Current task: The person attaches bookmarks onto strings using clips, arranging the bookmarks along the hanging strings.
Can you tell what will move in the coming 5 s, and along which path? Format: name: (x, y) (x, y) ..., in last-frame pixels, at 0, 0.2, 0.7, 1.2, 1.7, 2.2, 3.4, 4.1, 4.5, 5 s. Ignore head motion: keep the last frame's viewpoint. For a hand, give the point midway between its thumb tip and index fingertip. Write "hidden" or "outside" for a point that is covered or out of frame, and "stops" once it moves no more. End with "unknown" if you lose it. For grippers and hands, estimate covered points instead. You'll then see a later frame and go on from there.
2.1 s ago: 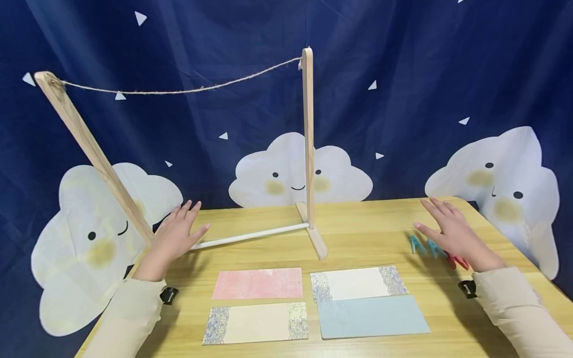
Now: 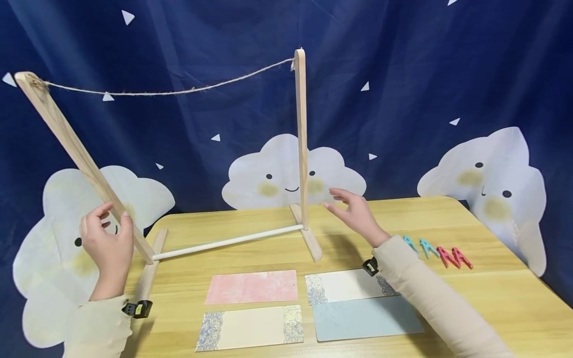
wooden rack with twine string: (232, 241) (232, 241) (232, 241) (232, 240) (232, 241) (234, 239) (267, 233) (285, 229) (293, 227) (298, 227)
left hand: (111, 208) (107, 209) (118, 213) (116, 211) (117, 211) (119, 210) (170, 198) (193, 194) (204, 191) (209, 190)
right hand: (326, 198) (319, 197) (304, 189) (301, 183) (301, 184) (303, 185) (344, 183) (365, 183) (375, 182) (380, 182)

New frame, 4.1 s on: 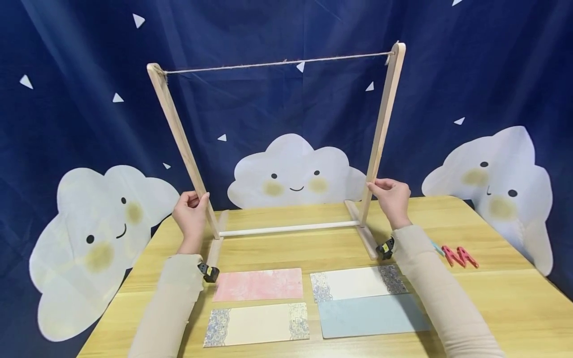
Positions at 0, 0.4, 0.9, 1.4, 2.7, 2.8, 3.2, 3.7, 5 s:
wooden rack with twine string: (290, 228) (299, 226) (303, 226) stops
left hand: (200, 193) (211, 191) (215, 189) (219, 190) (214, 203) (216, 207) (238, 232) (260, 266) (256, 273)
right hand: (370, 182) (380, 182) (384, 181) (388, 181) (404, 197) (412, 201) (428, 216) (446, 231) unknown

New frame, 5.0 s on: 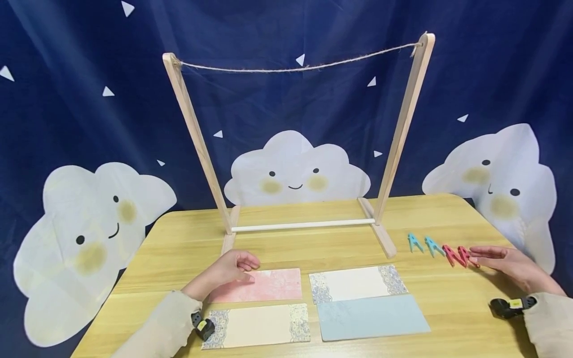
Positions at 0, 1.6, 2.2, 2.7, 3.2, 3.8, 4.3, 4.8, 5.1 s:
pink bookmark: (256, 285) (259, 288) (257, 285) (258, 280) (261, 271) (261, 244) (258, 213) (256, 191) (254, 176)
red clothespin: (467, 257) hidden hidden (455, 229) (420, 220) (376, 217) (353, 189) (331, 163) (318, 142)
left hand: (254, 274) (257, 282) (253, 279) (254, 270) (255, 260) (251, 237) (247, 210) (240, 190) (239, 177)

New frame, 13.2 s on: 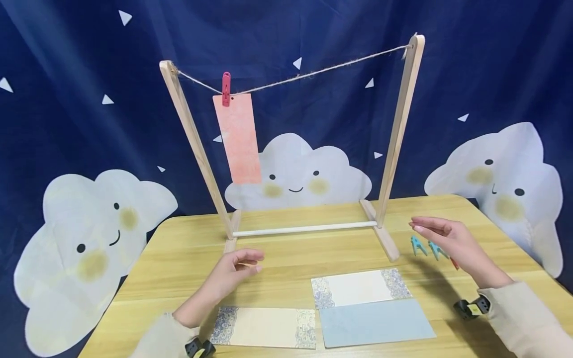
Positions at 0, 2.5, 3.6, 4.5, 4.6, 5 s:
cream bookmark with patterned ends: (264, 327) (264, 327) (263, 324) (259, 319) (259, 318) (259, 307)
red clothespin: (455, 264) hidden (455, 257) (459, 242) (458, 240) (443, 229)
left hand: (260, 263) (271, 318) (269, 320) (265, 307) (264, 306) (261, 295)

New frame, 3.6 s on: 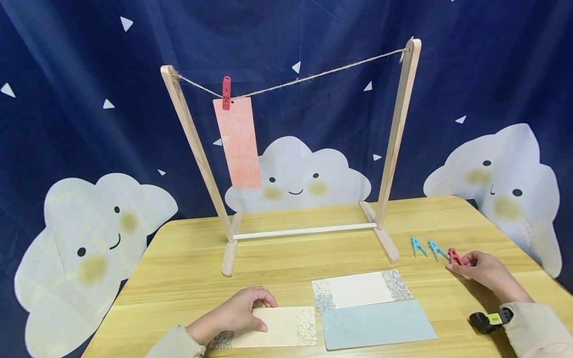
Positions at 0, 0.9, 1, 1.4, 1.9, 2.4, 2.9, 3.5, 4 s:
cream bookmark with patterned ends: (264, 326) (260, 321) (260, 320) (260, 309) (274, 279) (278, 254) (285, 234) (289, 214) (282, 194)
red clothespin: (455, 258) (459, 243) (457, 241) (442, 230) (408, 217) (382, 220) (374, 217) (360, 205) (344, 184)
left hand: (270, 322) (265, 309) (265, 309) (261, 297) (268, 267) (268, 245) (274, 228) (276, 207) (268, 190)
right hand: (457, 266) (466, 253) (466, 251) (452, 236) (419, 216) (388, 213) (378, 211) (362, 199) (344, 176)

